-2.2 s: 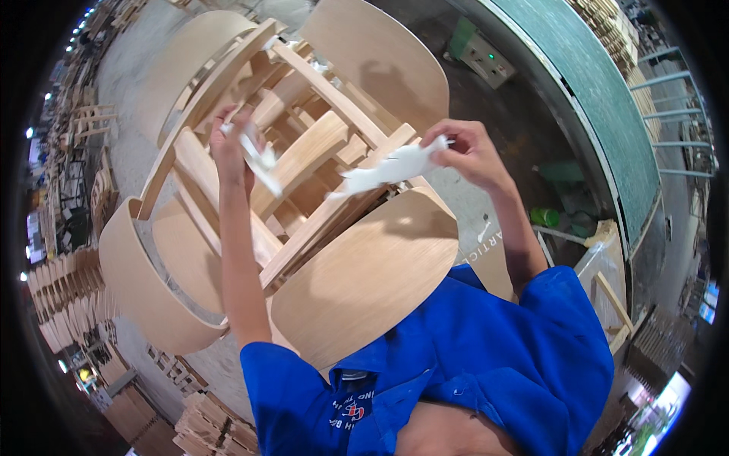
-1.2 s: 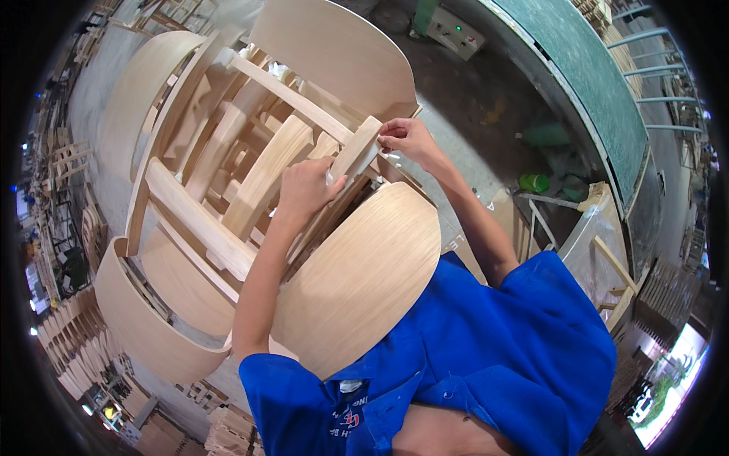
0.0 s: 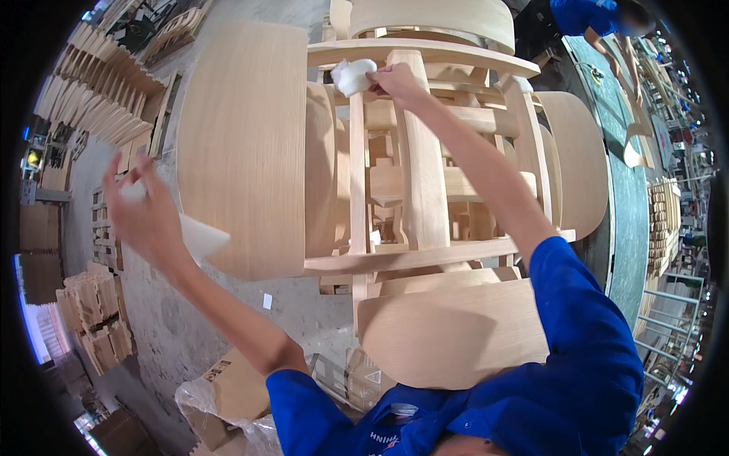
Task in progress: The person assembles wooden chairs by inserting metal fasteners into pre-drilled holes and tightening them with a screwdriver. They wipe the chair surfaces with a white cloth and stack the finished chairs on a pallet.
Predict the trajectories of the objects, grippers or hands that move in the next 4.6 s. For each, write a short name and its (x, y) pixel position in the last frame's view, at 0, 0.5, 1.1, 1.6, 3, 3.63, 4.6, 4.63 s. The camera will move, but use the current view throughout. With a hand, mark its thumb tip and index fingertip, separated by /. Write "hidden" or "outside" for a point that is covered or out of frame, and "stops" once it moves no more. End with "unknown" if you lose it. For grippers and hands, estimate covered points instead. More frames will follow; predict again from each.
white foam piece: (196, 236) (184, 202) (187, 198) (358, 184) (355, 71) hidden hidden hidden
left hand: (147, 153)/(141, 159) (194, 104)/(162, 133) (178, 96)/(153, 131) (224, 170)/(175, 211) (199, 166)/(197, 177) (193, 180)/(175, 194) (621, 290)/(625, 287) (623, 290)/(628, 287)
right hand: (366, 76)/(371, 78) (350, 73)/(355, 78) (345, 60)/(349, 66) (379, 196)/(379, 183) (329, 92)/(346, 68) (326, 100)/(331, 73) (665, 375)/(669, 375) (665, 376)/(670, 377)

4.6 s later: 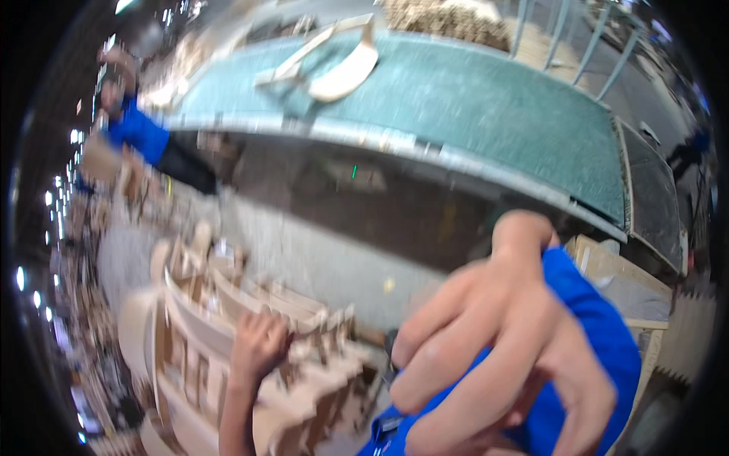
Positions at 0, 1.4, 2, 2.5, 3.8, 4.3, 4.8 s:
wooden chair back frame with curved backrest: (313, 65) (335, 63) (360, 80) (387, 108) (518, 71) (530, 70) (594, 267)
left hand: (288, 334)/(281, 328) (381, 75)/(383, 72) (345, 83)/(338, 82) (366, 89)/(384, 92) (473, 25)/(498, 13) (491, 51)/(517, 30) (592, 187)/(635, 179)
right hand: outside (329, 106)/(337, 104) (363, 93)/(368, 96) (421, 108)/(430, 118) (565, 219)/(596, 203) (490, 263)/(539, 279) (394, 381)/(425, 408)

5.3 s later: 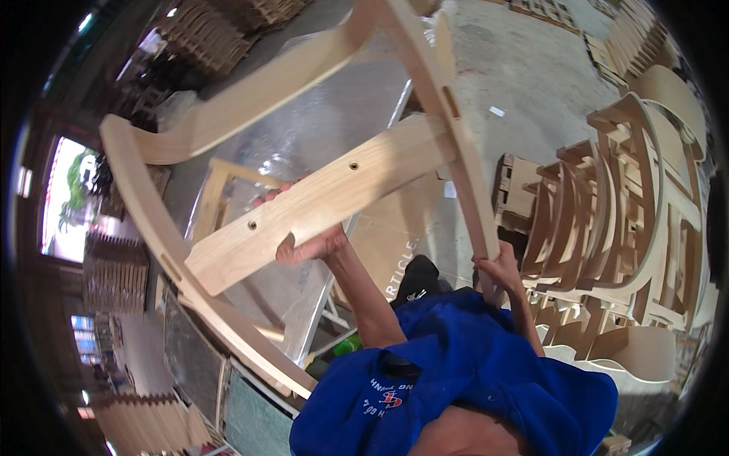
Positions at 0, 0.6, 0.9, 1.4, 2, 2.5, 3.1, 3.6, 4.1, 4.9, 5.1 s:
wooden chair back frame with curved backrest: (319, 203) (334, 127) (301, 104) (271, 108) (285, 101) (272, 111) (287, 86) (287, 86) (287, 86) (288, 103) (288, 101)
wooden chair front frame with handwriting: (216, 188) (216, 188) (216, 188) (216, 188) (216, 188) (210, 244) (238, 219) (190, 116) (248, 60) (232, 84) (229, 75)
left hand: (286, 250)/(261, 205) (303, 123)/(304, 112) (287, 89)/(279, 90) (317, 144)/(312, 157) (333, 154)/(321, 162) (342, 142)/(335, 150) (226, 256)/(212, 243) (167, 115)/(158, 115) (222, 34)/(220, 31) (291, 140)/(283, 154) (294, 149)/(287, 159)
right hand: (479, 261)/(480, 256) (436, 121)/(439, 123) (369, 64)/(372, 69) (330, 117)/(333, 121) (317, 99)/(318, 101) (258, 182)/(269, 190) (282, 119)/(292, 127) (280, 8)/(274, 8) (289, 6)/(288, 1) (281, 26)/(281, 28) (285, 20)/(284, 23)

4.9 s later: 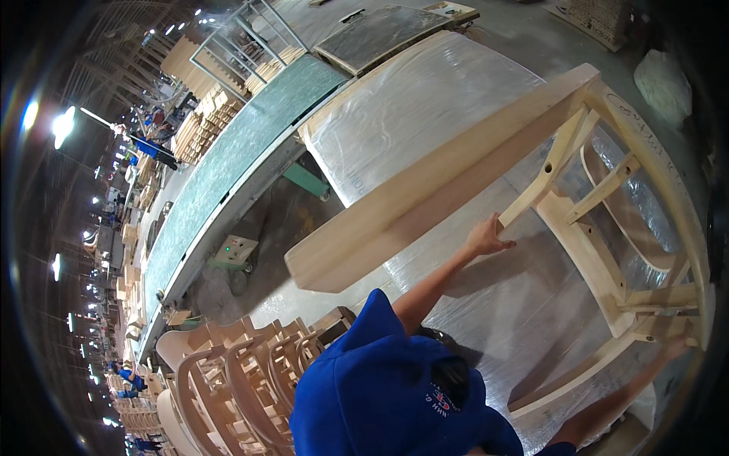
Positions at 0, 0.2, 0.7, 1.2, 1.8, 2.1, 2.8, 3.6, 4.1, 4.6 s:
wooden chair back frame with curved backrest: (587, 260) (586, 262) (558, 264) stops
wooden chair front frame with handwriting: (666, 188) (677, 188) (634, 190) (649, 196) (664, 214) (652, 192) (652, 181) stops
metal hex key with bolt: (449, 175) (449, 175) (449, 175) (449, 175) (449, 175) (449, 175) (458, 175) (468, 175) (458, 227) (530, 317)
metal hex key with bolt: (469, 174) (469, 174) (469, 174) (469, 174) (469, 174) (469, 174) (469, 174) (472, 174) (461, 229) (547, 310)
left hand: (509, 236)/(499, 215) (497, 234)/(493, 218) (522, 173)/(507, 142) (531, 149)/(528, 147) (528, 143)/(527, 144) (543, 149)/(541, 145) (473, 175)/(455, 156) (461, 191)/(458, 190) (463, 236)/(470, 225) (522, 324)/(527, 323)
right hand: (689, 321)/(689, 317) (689, 334)/(690, 328) (670, 340)/(677, 335) (673, 340)/(680, 335) (674, 336)/(681, 331) (670, 339)/(675, 331) (675, 350)/(683, 337) (680, 324)/(680, 317) (640, 322)/(649, 326) (548, 305)/(547, 303)

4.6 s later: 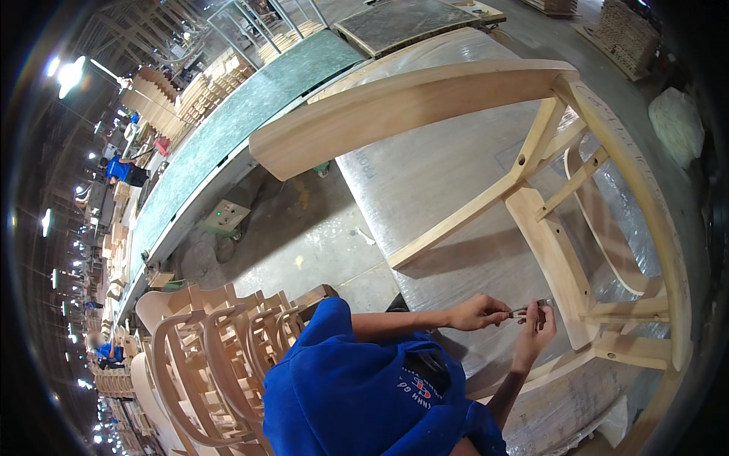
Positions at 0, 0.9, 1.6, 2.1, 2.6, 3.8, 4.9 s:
metal hex key with bolt: (515, 312) (513, 313) (504, 300) (608, 286) (621, 277) (615, 322) (608, 323)
metal hex key with bolt: (533, 308) (527, 319) (571, 350) (613, 394) (614, 364) (620, 384) hidden
left hand: (507, 318)/(511, 318) (507, 323)/(502, 320) (502, 302)/(507, 298) (584, 268)/(587, 267) (588, 290)/(597, 277) (591, 290)/(594, 291) (589, 281)/(583, 282)
right hand: (534, 303)/(533, 301) (538, 315)/(538, 315) (577, 360)/(579, 354) (611, 412)/(609, 414) (608, 373)/(612, 371) (603, 361)/(607, 369) unknown

